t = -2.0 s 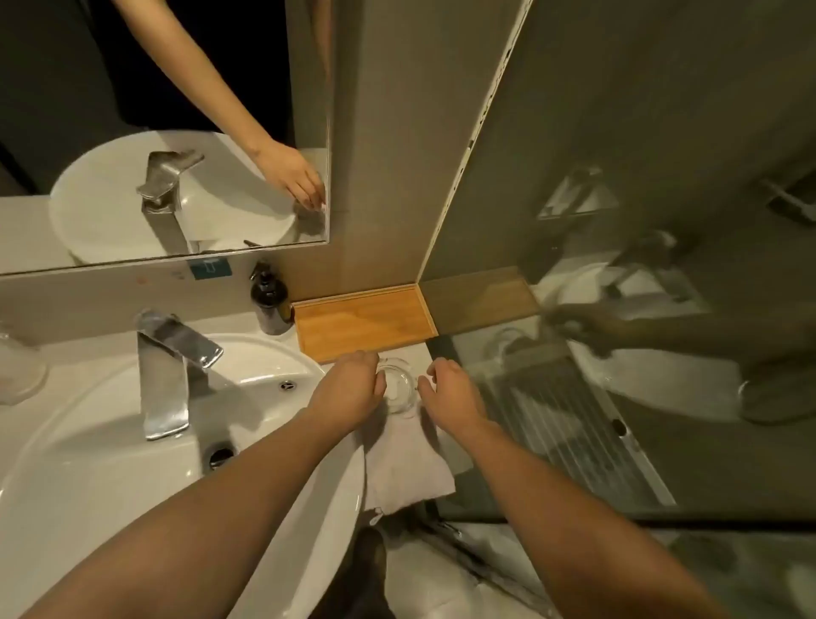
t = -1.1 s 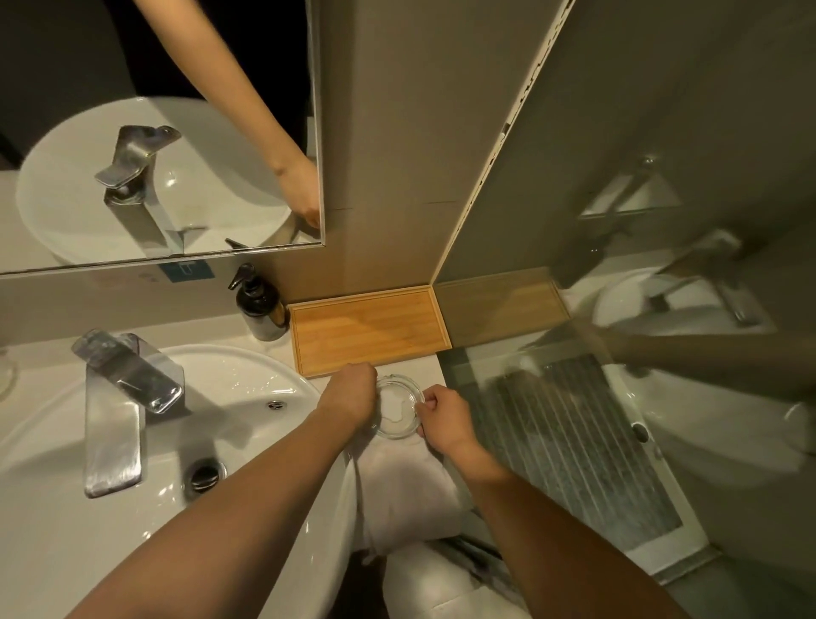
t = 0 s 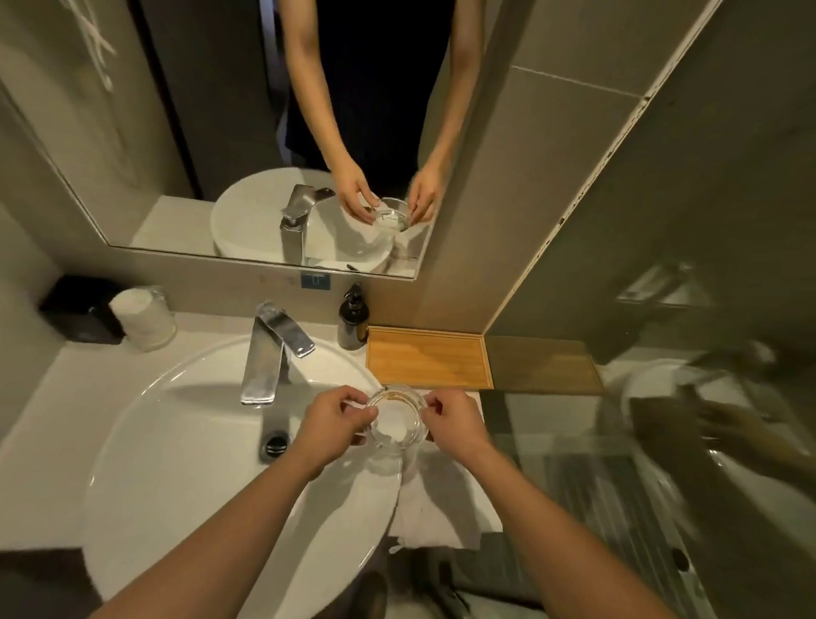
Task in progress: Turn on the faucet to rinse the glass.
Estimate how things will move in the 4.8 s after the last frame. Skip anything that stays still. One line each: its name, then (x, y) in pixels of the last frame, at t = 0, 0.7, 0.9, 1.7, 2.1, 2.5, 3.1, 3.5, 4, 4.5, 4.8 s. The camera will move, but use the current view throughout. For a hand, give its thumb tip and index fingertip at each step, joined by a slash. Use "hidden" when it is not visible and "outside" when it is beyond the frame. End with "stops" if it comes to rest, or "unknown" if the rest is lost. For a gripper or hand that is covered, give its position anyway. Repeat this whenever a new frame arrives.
clear glass ashtray: (396, 419) (280, 460) (269, 461) (255, 447) (254, 440) (248, 441) (254, 442) (254, 444) (257, 447) (257, 443) (260, 436)
left hand: (373, 412)/(367, 407) (248, 467)/(257, 465) (236, 469)/(248, 467) (224, 455)/(230, 453) (220, 452)/(228, 447) (216, 455)/(220, 446) (220, 436)/(230, 430) (228, 430)/(238, 406) (233, 428)/(240, 414) (234, 430)/(240, 406) (229, 429)/(237, 418)
right hand: (433, 415)/(433, 428) (317, 435)/(317, 445) (303, 431)/(306, 427) (290, 350)/(281, 340) (296, 345)/(298, 326) (270, 432)/(280, 439) (274, 433)/(276, 430) (269, 422)/(268, 427) (268, 422)/(265, 420) (266, 419)/(265, 422) (278, 421)/(284, 425)

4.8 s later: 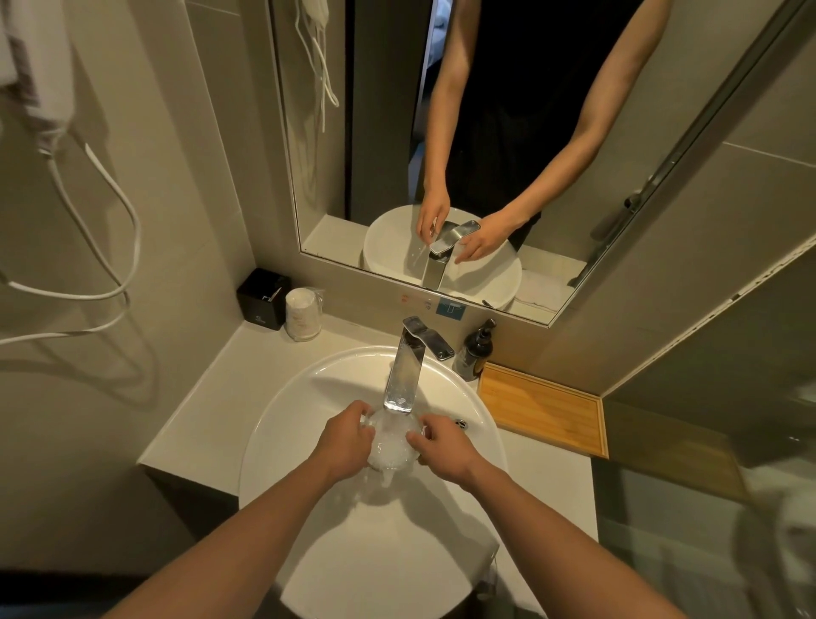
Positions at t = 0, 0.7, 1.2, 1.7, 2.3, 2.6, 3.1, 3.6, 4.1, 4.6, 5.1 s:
left hand: (366, 425)/(373, 417) (374, 428)/(381, 408) (362, 427)/(366, 424) (367, 434)/(369, 429) (376, 436)/(385, 413) (372, 435)/(377, 419) (373, 445)/(375, 428) (380, 446)/(383, 421) (378, 445)/(382, 423) stops
right hand: (409, 431)/(411, 436) (407, 426)/(401, 424) (413, 431)/(410, 431) (409, 437)/(415, 441) (398, 444)/(402, 427) (406, 447)/(407, 426) (399, 451)/(401, 427) (389, 448)/(389, 419) (395, 449)/(394, 422) (397, 448)/(393, 418) (396, 455)/(390, 419)

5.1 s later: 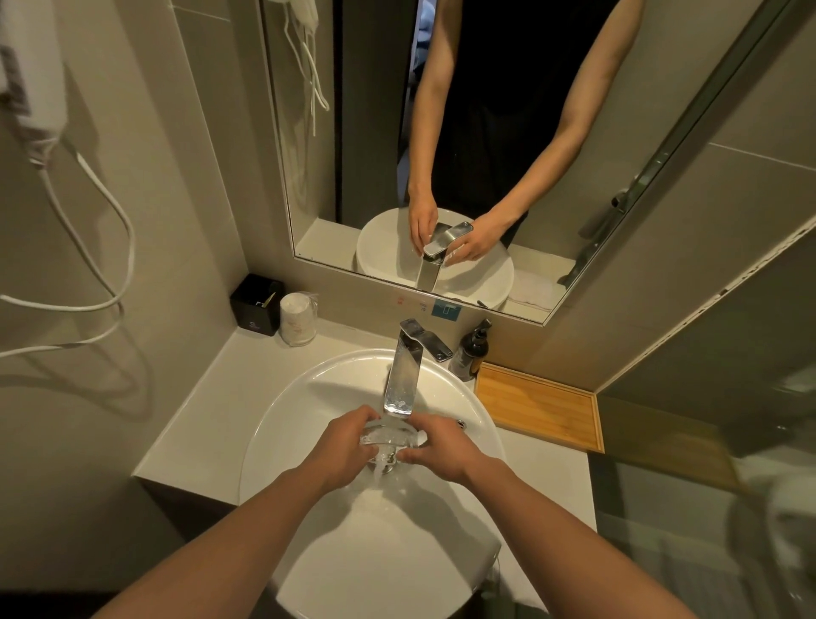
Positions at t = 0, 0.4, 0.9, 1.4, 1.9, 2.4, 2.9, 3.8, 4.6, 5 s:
clear glass ashtray: (389, 440) (392, 438) (395, 436) (392, 436) (392, 435) (391, 446) (383, 445) (383, 448) (390, 445) (408, 472)
left hand: (372, 449)/(378, 429) (380, 451)/(388, 422) (382, 442)/(392, 412) (378, 447)/(383, 420) (377, 441)/(379, 422) (378, 447)/(372, 434) (373, 446)/(366, 434) (363, 467)/(371, 443) (372, 461)/(376, 439) (394, 480)/(402, 460)
right hand: (397, 458)/(390, 422) (388, 454)/(387, 417) (396, 442)/(393, 407) (398, 445)/(393, 416) (403, 442)/(397, 416) (419, 417)/(426, 396) (418, 404)/(435, 358) (408, 463)/(405, 428) (418, 467)/(411, 433) (435, 479)/(427, 454)

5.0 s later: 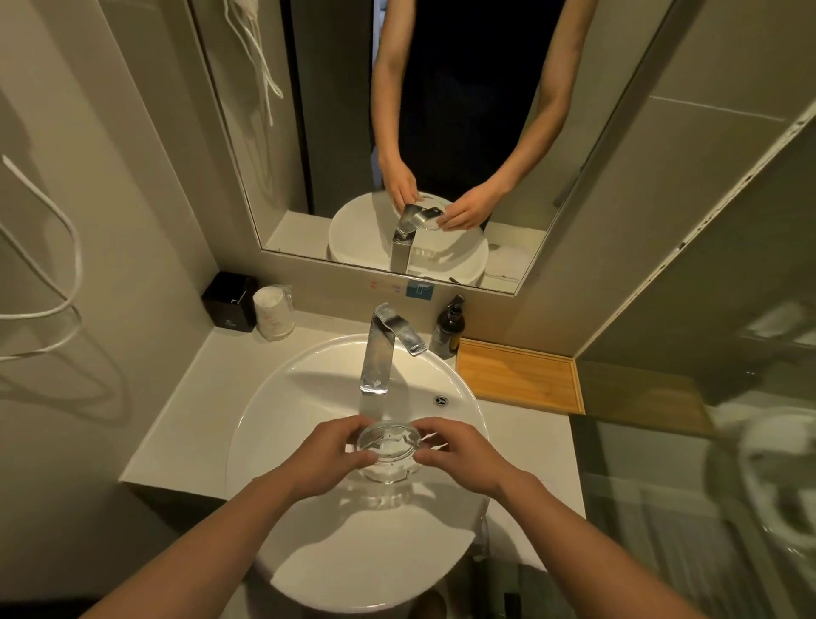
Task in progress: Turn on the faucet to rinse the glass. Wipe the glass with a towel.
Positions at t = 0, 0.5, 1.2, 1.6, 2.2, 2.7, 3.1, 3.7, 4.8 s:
clear glass ashtray: (389, 448) (462, 454) (501, 468) (520, 473) (523, 482) (529, 469) (521, 474) (524, 468) (531, 465)
small white towel: (510, 539) (510, 539) (531, 520) (577, 467) (549, 485) (541, 491) (542, 479) (548, 480) (554, 463)
left hand: (376, 457)/(382, 438) (445, 452)/(443, 453) (487, 459)/(484, 471) (511, 458)/(506, 475) (517, 458)/(512, 472) (518, 465)/(515, 472) (517, 440)/(525, 462) (517, 449)/(532, 462) (526, 441)/(529, 445)
right hand: (415, 452)/(407, 429) (540, 467)/(535, 459) (555, 505)/(572, 519) (567, 471)/(571, 447) (536, 453)/(565, 415) (536, 456)/(545, 463) (522, 450)/(549, 419) (538, 438)/(556, 417) (539, 434)/(547, 407)

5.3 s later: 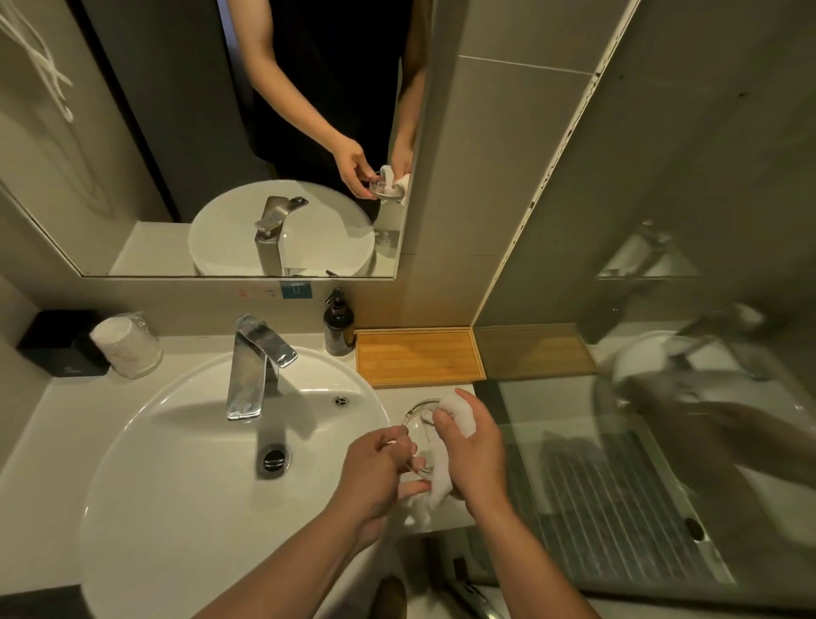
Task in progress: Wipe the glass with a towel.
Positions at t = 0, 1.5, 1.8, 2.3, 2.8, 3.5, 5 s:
clear glass ashtray: (427, 438) (425, 422) (427, 420) (417, 425) (426, 395) (427, 392) (418, 407)
small white towel: (446, 440) (447, 423) (446, 428) (442, 426) (437, 414) (441, 409) (464, 401)
left hand: (410, 445)/(420, 452) (409, 420)/(407, 402) (408, 423)/(406, 403) (417, 403)/(414, 391) (407, 395)/(403, 379) (410, 411)/(407, 393) (404, 399)/(406, 412)
right hand: (439, 407)/(454, 384) (445, 397)/(463, 371) (457, 405)/(473, 378) (443, 409)/(447, 370) (449, 401)/(471, 365) (451, 393)/(474, 359) (482, 382)/(468, 361)

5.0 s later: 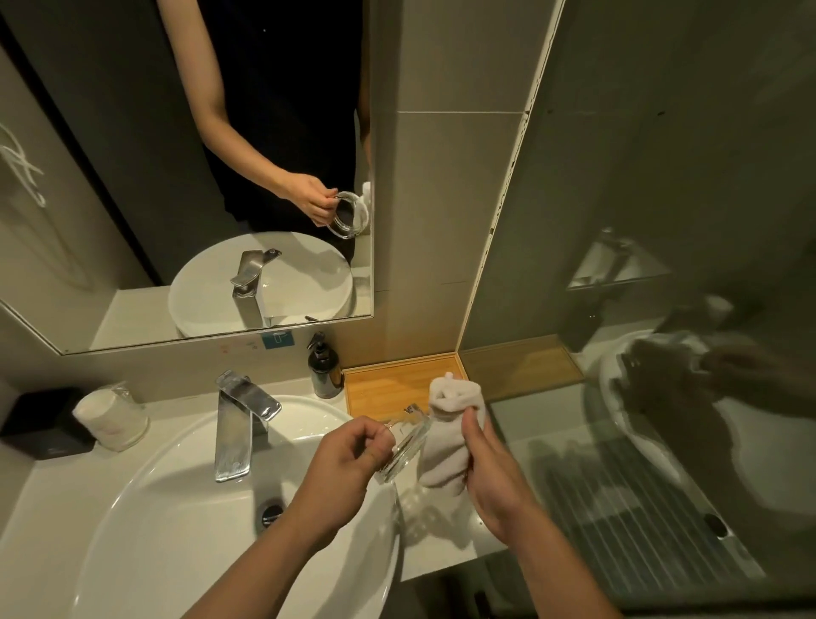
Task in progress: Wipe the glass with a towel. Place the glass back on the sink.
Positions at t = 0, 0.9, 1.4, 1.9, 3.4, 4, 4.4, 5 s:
clear glass ashtray: (403, 443) (419, 456) (440, 441) (442, 437) (449, 430) (422, 434) (418, 432) (432, 378)
small white towel: (447, 431) (431, 433) (452, 444) (460, 440) (455, 444) (474, 503) stops
left hand: (389, 437)/(391, 450) (411, 419)/(423, 441) (427, 431)/(433, 453) (437, 399)/(458, 433) (441, 426)/(449, 451) (424, 457)/(417, 464) (427, 461)/(413, 468) (407, 365)/(421, 365)
right hand: (462, 410)/(447, 390) (446, 410)/(430, 374) (477, 412)/(471, 387) (477, 413)/(484, 376) (476, 405)/(458, 390) (441, 486)/(438, 463) (438, 412)/(432, 433) (453, 371)/(452, 367)

